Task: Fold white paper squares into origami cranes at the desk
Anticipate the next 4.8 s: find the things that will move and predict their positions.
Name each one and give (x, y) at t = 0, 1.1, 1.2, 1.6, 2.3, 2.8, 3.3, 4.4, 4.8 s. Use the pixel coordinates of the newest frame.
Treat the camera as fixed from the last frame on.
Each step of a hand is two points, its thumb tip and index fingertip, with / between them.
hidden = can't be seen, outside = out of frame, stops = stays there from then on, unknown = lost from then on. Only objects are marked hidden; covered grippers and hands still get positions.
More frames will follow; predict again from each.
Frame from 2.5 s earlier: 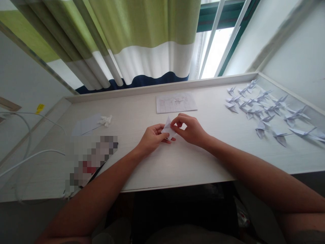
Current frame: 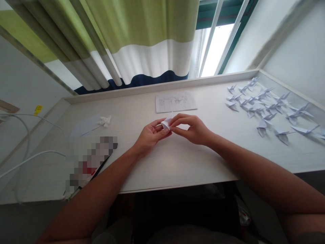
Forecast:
partly folded white origami paper: (167, 124) (168, 125) (168, 125) (166, 125) (169, 129) (169, 130) (168, 132) (168, 128) (169, 129)
left hand: (171, 129)/(169, 119) (172, 127)/(169, 125) (172, 126)/(169, 126) (171, 126)/(168, 123) (170, 128)/(168, 129) (168, 130)/(168, 131) (170, 128)/(170, 130) (169, 124)/(162, 129) (169, 127)/(167, 126)
right hand: (171, 129)/(171, 132) (169, 129)/(175, 130) (171, 126)/(176, 127) (168, 127)/(172, 127) (170, 126)/(176, 129) (170, 129)/(172, 121) (170, 128)/(171, 120) (165, 128)/(168, 126) (169, 127)/(169, 126)

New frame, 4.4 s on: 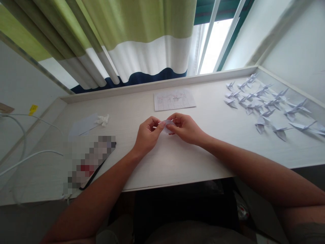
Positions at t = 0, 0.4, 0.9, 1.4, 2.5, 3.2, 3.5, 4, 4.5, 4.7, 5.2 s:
partly folded white origami paper: (167, 126) (168, 127) (170, 126) (166, 122) (168, 121) (172, 118) (176, 118) (177, 119) (172, 120) (170, 123) (169, 124)
left hand: (167, 122)/(161, 128) (168, 125)/(165, 125) (169, 125)/(161, 125) (163, 122)/(159, 121) (165, 119)/(160, 117) (167, 121)/(165, 123) (171, 123)/(169, 125) (173, 126)/(170, 127) (169, 125)/(166, 125) (167, 124)/(167, 123) (166, 125)/(166, 125)
right hand: (164, 126)/(167, 125) (168, 126)/(168, 125) (167, 126)/(163, 124) (168, 116)/(166, 118) (171, 112)/(173, 118) (166, 122)/(167, 125) (165, 123)/(170, 128) (167, 119)/(170, 125) (169, 120)/(170, 120) (167, 123)/(167, 123) (167, 122)/(169, 123)

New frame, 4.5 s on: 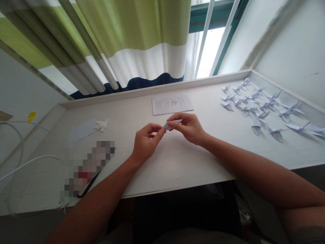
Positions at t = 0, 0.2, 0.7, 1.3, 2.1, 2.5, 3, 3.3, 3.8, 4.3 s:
partly folded white origami paper: (170, 124) (168, 127) (167, 128) (168, 130) (167, 133) (170, 130) (170, 128) (172, 125) (170, 125) (169, 124)
left hand: (167, 129)/(164, 129) (165, 128)/(165, 127) (164, 129)/(164, 129) (167, 130)/(166, 132) (165, 127)/(168, 133) (170, 136)/(166, 130) (168, 133)/(161, 134) (167, 130)/(159, 126) (170, 130)/(168, 132) (171, 131)/(167, 134)
right hand: (167, 124)/(168, 124) (165, 127)/(165, 127) (165, 126)/(167, 127) (167, 127)/(168, 129) (165, 128)/(168, 132) (168, 123)/(171, 128) (168, 122)/(172, 127) (166, 131)/(167, 125) (166, 134)/(166, 120) (165, 131)/(172, 136)

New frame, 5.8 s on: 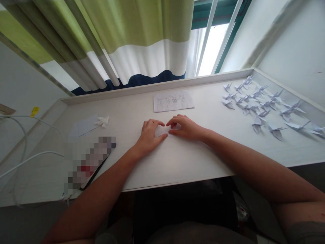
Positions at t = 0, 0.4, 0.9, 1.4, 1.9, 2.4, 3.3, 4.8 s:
left hand: (165, 134)/(166, 128) (169, 137)/(168, 139) (168, 136)/(169, 137) (168, 134)/(167, 137) (168, 135)/(168, 136) (169, 136)/(167, 137) (165, 134)/(165, 132) (162, 134)/(166, 135)
right hand: (169, 132)/(167, 129) (171, 137)/(171, 139) (171, 134)/(172, 138) (172, 133)/(174, 136) (172, 133)/(173, 136) (171, 134)/(174, 135) (174, 136)/(168, 137) (171, 134)/(166, 133)

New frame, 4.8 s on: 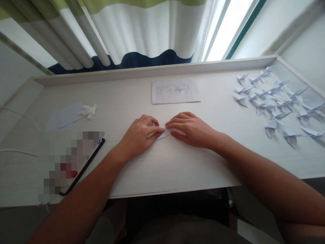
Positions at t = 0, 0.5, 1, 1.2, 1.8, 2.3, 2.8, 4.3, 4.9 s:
left hand: (161, 132)/(165, 132) (159, 129)/(163, 129) (161, 138)/(162, 134) (160, 136)/(161, 135) (160, 134)/(164, 132) (164, 135)/(164, 136) (166, 136)/(166, 136) (166, 132)/(168, 131) (163, 133)/(166, 134)
right hand: (171, 132)/(165, 131) (172, 133)/(164, 132) (172, 133)/(164, 131) (171, 133)/(164, 132) (168, 137)/(165, 136) (168, 136)/(165, 137) (169, 133)/(166, 136) (169, 131)/(173, 134) (169, 131)/(172, 134)

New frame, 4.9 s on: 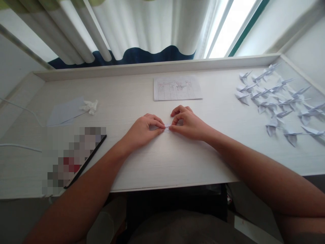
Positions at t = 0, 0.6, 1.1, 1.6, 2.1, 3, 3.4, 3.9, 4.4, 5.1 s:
left hand: (165, 130)/(167, 131) (166, 129)/(169, 131) (166, 132)/(167, 132) (167, 133)/(168, 130) (166, 125)/(166, 127) (171, 122)/(166, 121) (167, 128)/(167, 125) (167, 129)/(170, 126) (168, 128)/(169, 130) (166, 127)/(168, 130)
right hand: (170, 128)/(174, 131) (170, 128)/(175, 130) (180, 121)/(175, 120) (172, 128)/(168, 125) (171, 128)/(167, 126) (169, 124)/(169, 125) (170, 122)/(173, 123) (171, 126)/(170, 129) (170, 129)/(169, 131) (171, 126)/(173, 130)

